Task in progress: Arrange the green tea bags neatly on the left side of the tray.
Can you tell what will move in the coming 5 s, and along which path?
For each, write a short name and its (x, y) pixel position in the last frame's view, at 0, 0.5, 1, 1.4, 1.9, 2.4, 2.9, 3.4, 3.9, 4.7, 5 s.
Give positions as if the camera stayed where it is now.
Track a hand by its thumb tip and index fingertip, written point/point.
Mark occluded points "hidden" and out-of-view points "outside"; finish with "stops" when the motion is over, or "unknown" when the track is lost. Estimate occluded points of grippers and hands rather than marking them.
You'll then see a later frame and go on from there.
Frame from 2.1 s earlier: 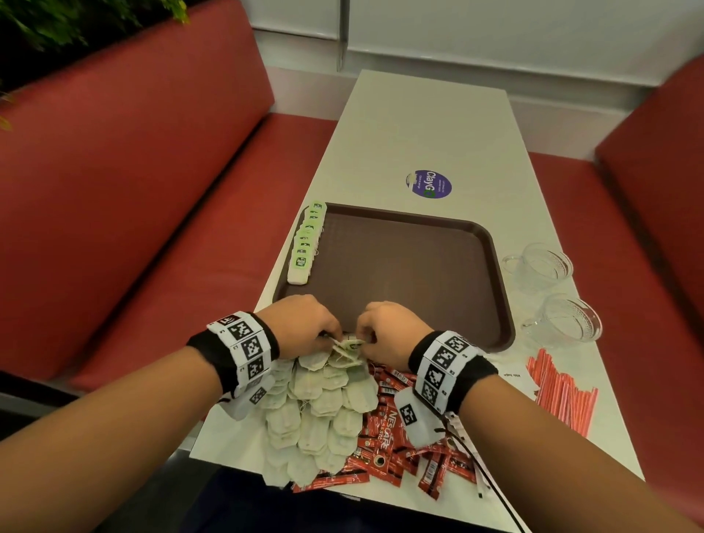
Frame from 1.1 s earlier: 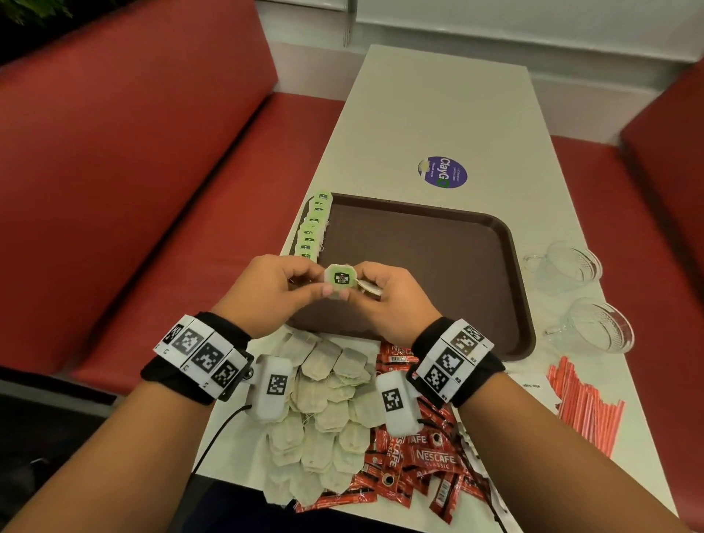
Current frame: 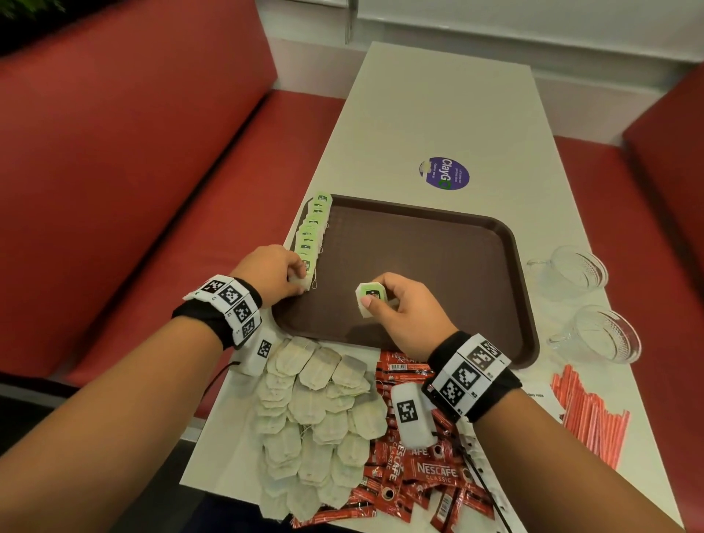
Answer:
green-tagged tea bag: (371, 298) (352, 293) (299, 281) (301, 281) (304, 284) (301, 276) (301, 276) hidden hidden hidden hidden
green-tagged tea bag: hidden hidden (319, 366) (319, 366) (319, 366) (341, 333) (341, 314) (334, 303) (353, 306) (301, 284) (298, 287)
green-tagged tea bag: hidden (348, 372) (348, 372) (349, 364) (351, 354) (354, 333) (354, 328) (366, 322) (379, 316) (374, 293) (367, 289)
left hand: (304, 290)/(303, 280) (352, 283)/(349, 284) (294, 267)/(301, 267) (298, 262)/(299, 261) (315, 294)/(314, 281) (351, 328)/(346, 327) (335, 318)/(335, 318) (320, 295)/(325, 293) (347, 306)/(352, 303) (290, 284)/(288, 271) (299, 297)/(287, 279)
right hand: (365, 294)/(366, 296) (344, 304)/(352, 304) (335, 391)/(341, 357) (353, 363)/(354, 366) (362, 335)/(355, 346) (351, 316)/(353, 320) (357, 325)/(370, 330) (405, 320)/(423, 331) (354, 316)/(354, 319) (381, 300)/(386, 302) (370, 286)/(370, 294)

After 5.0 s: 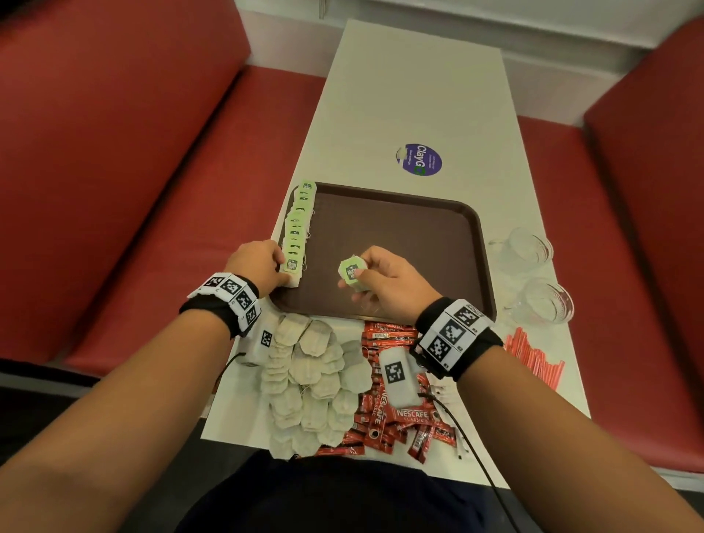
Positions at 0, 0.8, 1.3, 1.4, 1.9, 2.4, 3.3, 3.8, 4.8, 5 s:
green-tagged tea bag: (353, 271) (311, 257) (290, 277) (291, 276) (290, 276) (289, 276) hidden hidden hidden hidden
green-tagged tea bag: hidden hidden hidden hidden (293, 330) (293, 329) (313, 296) (284, 281) (295, 289) (295, 289)
green-tagged tea bag: hidden hidden hidden hidden (316, 338) (312, 338) (333, 294) (343, 282) (340, 278) (338, 274)
green-tagged tea bag: hidden hidden hidden hidden hidden hidden (336, 297) (347, 285) stops
left hand: (291, 279)/(280, 264) (307, 257)/(302, 263) (285, 275)/(271, 257) (294, 283)/(284, 269) (298, 310)/(298, 298) (293, 344)/(296, 328) (313, 287)/(317, 293) (282, 278)/(279, 271) (323, 268)/(317, 271) (331, 269)/(330, 268)
right hand: (356, 269)/(356, 275) (333, 267)/(334, 266) (359, 315)/(352, 314) (360, 314)/(352, 315) (333, 330)/(333, 316) (321, 346)/(310, 342) (322, 304)/(327, 306) (342, 289)/(343, 286) (339, 287)/(336, 282) (338, 286)/(333, 282)

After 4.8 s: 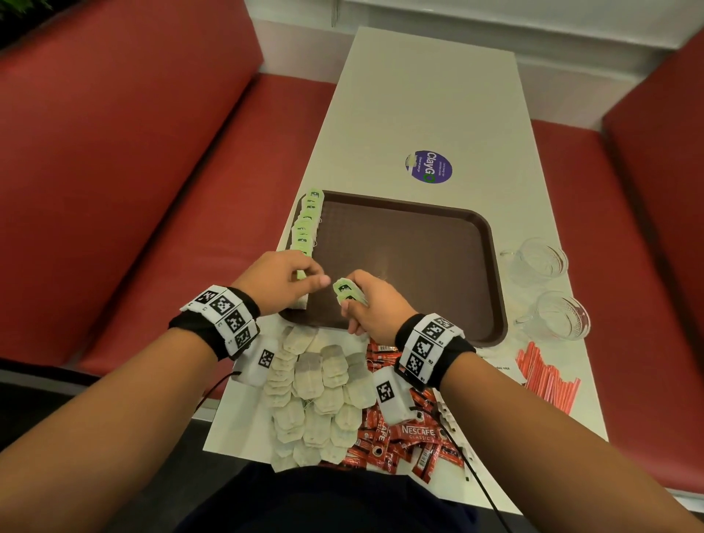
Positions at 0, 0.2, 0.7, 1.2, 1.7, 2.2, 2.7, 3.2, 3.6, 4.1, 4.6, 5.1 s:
green-tagged tea bag: (345, 289) (343, 285) (334, 279) (298, 296) stops
green-tagged tea bag: (353, 296) (348, 295) (356, 279) (357, 284) (363, 283) (350, 284) (331, 210) stops
green-tagged tea bag: hidden hidden hidden hidden hidden hidden hidden hidden hidden hidden (337, 366) (332, 338)
green-tagged tea bag: hidden hidden hidden hidden hidden hidden hidden hidden hidden hidden (361, 386) (352, 363)
left hand: (327, 280)/(322, 282) (335, 281)/(335, 280) (328, 271)/(332, 272) (295, 282)/(297, 283) (316, 297)/(290, 279) (337, 302)/(332, 284) (327, 213)/(321, 214) (326, 197)/(320, 193) (343, 212)/(337, 207) (347, 331)/(344, 328) (340, 368)/(339, 359) (334, 329)/(334, 332)
right hand: (344, 298)/(341, 293) (342, 297)/(338, 294) (330, 287)/(333, 282) (345, 287)/(344, 278) (356, 289)/(357, 280) (346, 278)/(347, 279) (364, 328)/(368, 315) (369, 332)/(374, 327) (368, 332)/(374, 328) (355, 373)/(358, 357) (363, 410)/(354, 380) (358, 358)/(366, 359)

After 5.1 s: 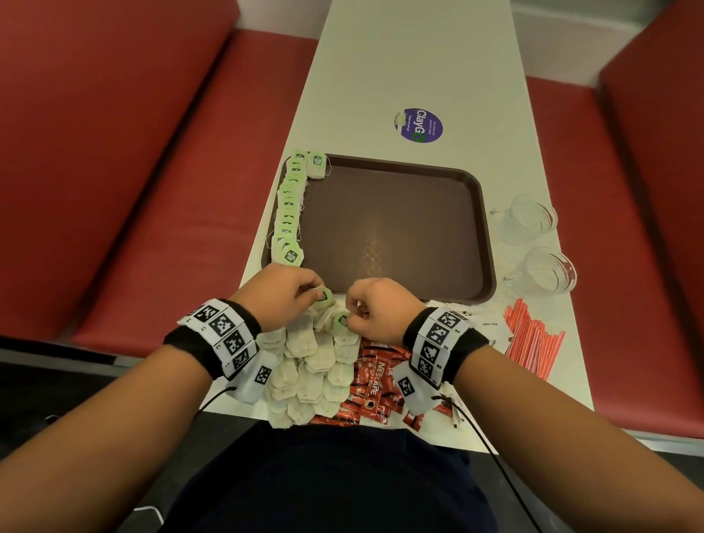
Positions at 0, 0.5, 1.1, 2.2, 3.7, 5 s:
green-tagged tea bag: (321, 299) (329, 277) (331, 230) (322, 174) hidden hidden
green-tagged tea bag: (342, 322) (356, 271) (358, 233) (384, 203) (317, 170) (314, 172)
green-tagged tea bag: hidden hidden hidden (334, 320) (334, 320) (350, 298)
left hand: (323, 290)/(324, 294) (327, 264)/(330, 269) (332, 236)/(331, 227) (328, 160)/(312, 163) (311, 159)/(306, 160) (316, 373)/(311, 346)
right hand: (348, 317)/(356, 318) (360, 254)/(368, 256) (331, 239)/(335, 239) (382, 208)/(377, 202) (358, 325)/(329, 312) (350, 300)/(370, 302)

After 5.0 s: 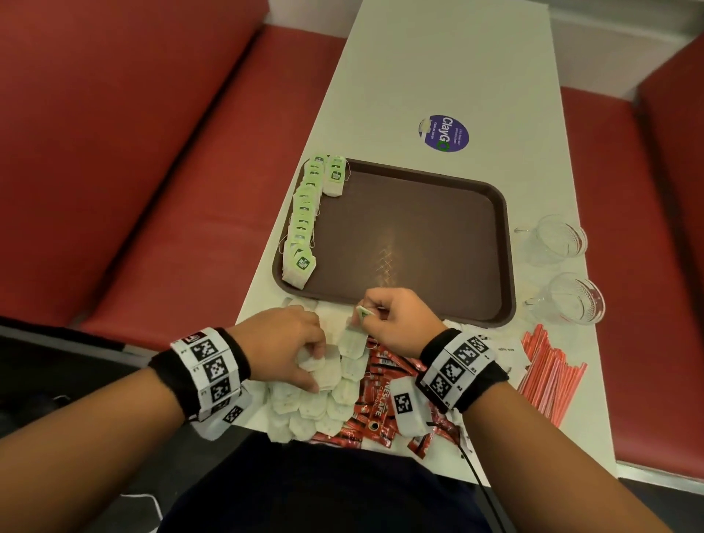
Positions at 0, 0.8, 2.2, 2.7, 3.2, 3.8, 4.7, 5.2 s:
green-tagged tea bag: (313, 360) (341, 288) (339, 193) (337, 188) (333, 181) hidden hidden hidden
green-tagged tea bag: (361, 315) (367, 290) (392, 245) (380, 243) (365, 238) (331, 190) stops
green-tagged tea bag: hidden hidden (354, 335) (354, 335) (354, 335) (354, 335) (364, 301) (371, 307)
left hand: (320, 390)/(317, 360) (338, 280)/(341, 281) (353, 178)/(334, 178) (388, 178)/(374, 187) (360, 234)/(360, 233) (329, 187)/(326, 176) (352, 210)/(346, 210) (313, 372)/(318, 342)
right hand: (361, 317)/(381, 321) (343, 295)/(350, 300) (382, 245)/(389, 249) (370, 235)/(377, 239) (358, 252)/(376, 230) (351, 325)/(353, 315) (371, 307)/(375, 301) (370, 317)/(353, 309)

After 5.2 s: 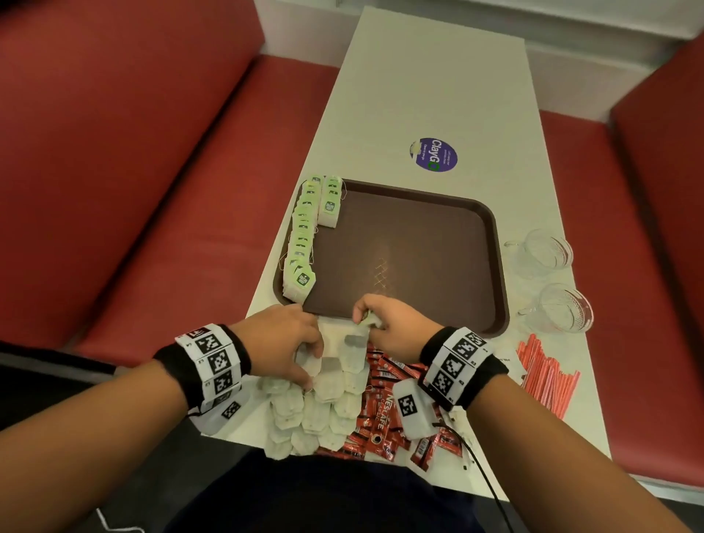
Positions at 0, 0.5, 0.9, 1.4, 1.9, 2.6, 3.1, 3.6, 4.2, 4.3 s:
green-tagged tea bag: (308, 360) (313, 357) (338, 289) (343, 260) (327, 216) (331, 221) (331, 206) hidden hidden hidden
green-tagged tea bag: (372, 320) (370, 314) (369, 292) (373, 278) (377, 266) (374, 265) (371, 259) (325, 235) stops
left hand: (316, 386)/(319, 356) (312, 364)/(314, 359) (332, 284)/(334, 286) (337, 263)/(337, 263) (324, 216)/(321, 202) (341, 212)/(324, 203) (373, 257)/(367, 252) (321, 229)/(319, 226) (328, 206)/(318, 197) (341, 215)/(321, 204)
right hand: (371, 330)/(354, 322) (364, 318)/(359, 301) (364, 290)/(355, 287) (339, 268)/(345, 273) (372, 267)/(375, 264) (371, 260)/(373, 263) (368, 249)/(370, 252) (352, 322)/(354, 314) (355, 342)/(361, 344) (358, 341)/(360, 339)

